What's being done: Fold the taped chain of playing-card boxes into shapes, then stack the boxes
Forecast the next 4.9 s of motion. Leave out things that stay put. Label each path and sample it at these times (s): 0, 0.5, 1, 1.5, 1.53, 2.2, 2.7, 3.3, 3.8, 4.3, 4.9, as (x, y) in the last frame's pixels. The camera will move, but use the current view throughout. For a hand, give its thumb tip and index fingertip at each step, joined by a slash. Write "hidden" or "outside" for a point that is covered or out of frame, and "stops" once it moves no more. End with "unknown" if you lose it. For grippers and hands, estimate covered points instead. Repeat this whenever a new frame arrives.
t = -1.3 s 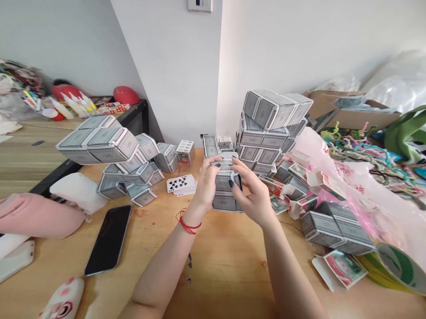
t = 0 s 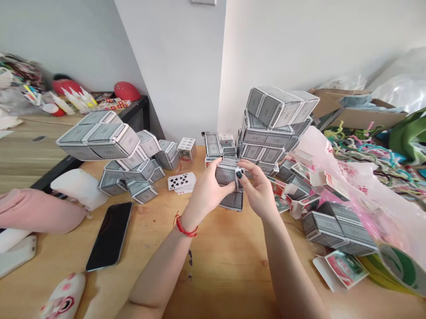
grey box of folded playing cards: (230, 183) (232, 182) (233, 183) (236, 184) (235, 184) (238, 185) (242, 185) (244, 183) (250, 182) stops
left hand: (234, 183)/(225, 159) (232, 188)/(232, 167) (234, 190)/(239, 172) (233, 190)/(240, 170) (233, 190)/(240, 170) (236, 188)/(240, 171) (238, 189)/(242, 172) (236, 185)/(241, 170) (235, 186)/(243, 168) stops
right hand: (240, 175)/(237, 166) (236, 179)/(235, 172) (238, 182)/(237, 177) (239, 181)/(239, 177) (239, 181)/(238, 177) (237, 184)/(237, 178) (240, 186)/(238, 179) (240, 182)/(238, 178) (243, 183)/(238, 176) (244, 182)/(239, 175) (242, 185)/(236, 176)

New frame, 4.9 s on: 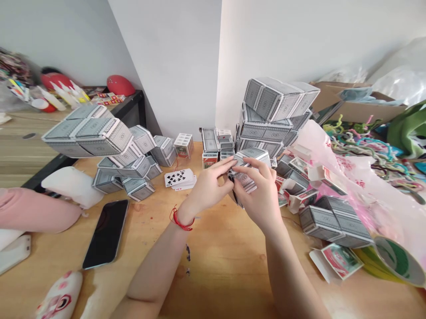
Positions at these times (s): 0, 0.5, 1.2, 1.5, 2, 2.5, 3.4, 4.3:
grey box of folded playing cards: (248, 175) (246, 176) (231, 172) (232, 166) (239, 161) (229, 157) (258, 161) (247, 169)
left hand: (231, 179)/(240, 161) (229, 177)/(238, 162) (216, 166)/(219, 156) (216, 167)/(218, 157) (223, 171)/(225, 161) (207, 161)/(205, 151) (228, 177)/(222, 169) (225, 177)/(229, 172)
right hand: (239, 181)/(233, 171) (240, 180)/(233, 170) (232, 184)/(242, 154) (231, 181)/(236, 156) (236, 186)/(235, 160) (222, 182)/(248, 155) (248, 174)/(269, 148) (243, 176)/(259, 148)

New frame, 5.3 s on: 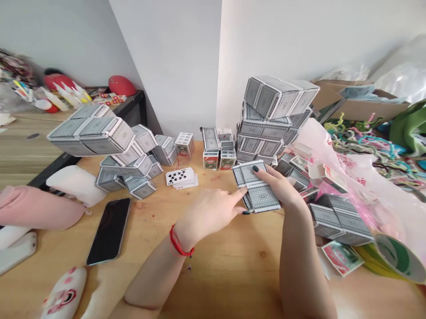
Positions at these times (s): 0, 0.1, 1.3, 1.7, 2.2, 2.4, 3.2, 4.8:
grey box of folded playing cards: (256, 187) (256, 189) (254, 190) (249, 187) (248, 188) (247, 190) (247, 189) (238, 166)
left hand: (243, 209)/(243, 194) (246, 208)/(241, 203) (254, 208)/(252, 204) (242, 207)/(241, 189) (233, 203)/(236, 193) (231, 200)/(234, 196) (235, 204)/(240, 211) (234, 182)/(233, 154)
right hand: (253, 170)/(248, 166) (252, 173)/(247, 168) (249, 172)/(244, 176) (247, 169)/(241, 168) (247, 170)/(241, 167) (244, 173)/(239, 170) (244, 169)/(238, 167) (239, 177)/(246, 160)

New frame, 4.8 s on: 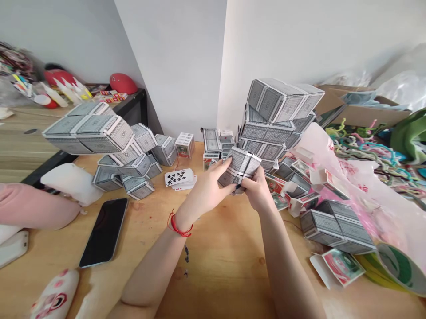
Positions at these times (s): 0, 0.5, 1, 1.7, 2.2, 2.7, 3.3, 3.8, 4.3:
grey box of folded playing cards: (239, 169) (236, 170) (237, 171) (241, 169) (246, 163) (238, 164) stops
left hand: (235, 185)/(235, 157) (232, 185)/(235, 156) (229, 186)/(238, 156) (233, 188)/(246, 157) (239, 185)/(249, 154) (226, 183)/(239, 152) (228, 186)/(241, 153) (229, 185)/(245, 154) (229, 183)/(242, 153)
right hand: (239, 180)/(248, 163) (239, 185)/(241, 165) (237, 183)/(242, 164) (244, 186)/(252, 163) (251, 187)/(262, 152) (235, 184)/(262, 150) (236, 188)/(262, 154) (239, 188)/(263, 153) (239, 190)/(260, 153)

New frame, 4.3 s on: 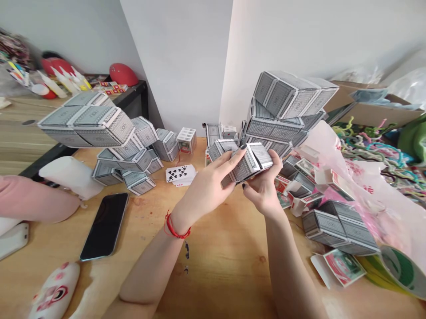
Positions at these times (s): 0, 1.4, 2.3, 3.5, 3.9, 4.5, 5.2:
grey box of folded playing cards: (244, 162) (241, 153) (219, 188) (229, 187) (231, 183) (233, 177) (236, 174)
right hand: (243, 189)/(266, 151) (254, 164)/(265, 146) (228, 178)/(225, 166) (227, 184)/(221, 168) (228, 184)/(222, 168) (227, 188)/(220, 168) (228, 186)/(223, 165)

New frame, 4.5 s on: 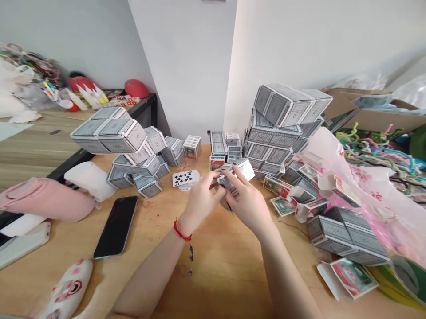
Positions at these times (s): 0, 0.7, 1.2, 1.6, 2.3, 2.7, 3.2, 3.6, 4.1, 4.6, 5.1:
right hand: (229, 191)/(223, 172) (231, 189)/(226, 170) (231, 193)/(224, 170) (232, 193)/(224, 171) (235, 194)/(230, 171) (237, 192)/(232, 169) (236, 193)/(233, 172) (232, 191)/(228, 177) (233, 191)/(229, 178) (232, 189)/(229, 175) (231, 190)/(227, 175)

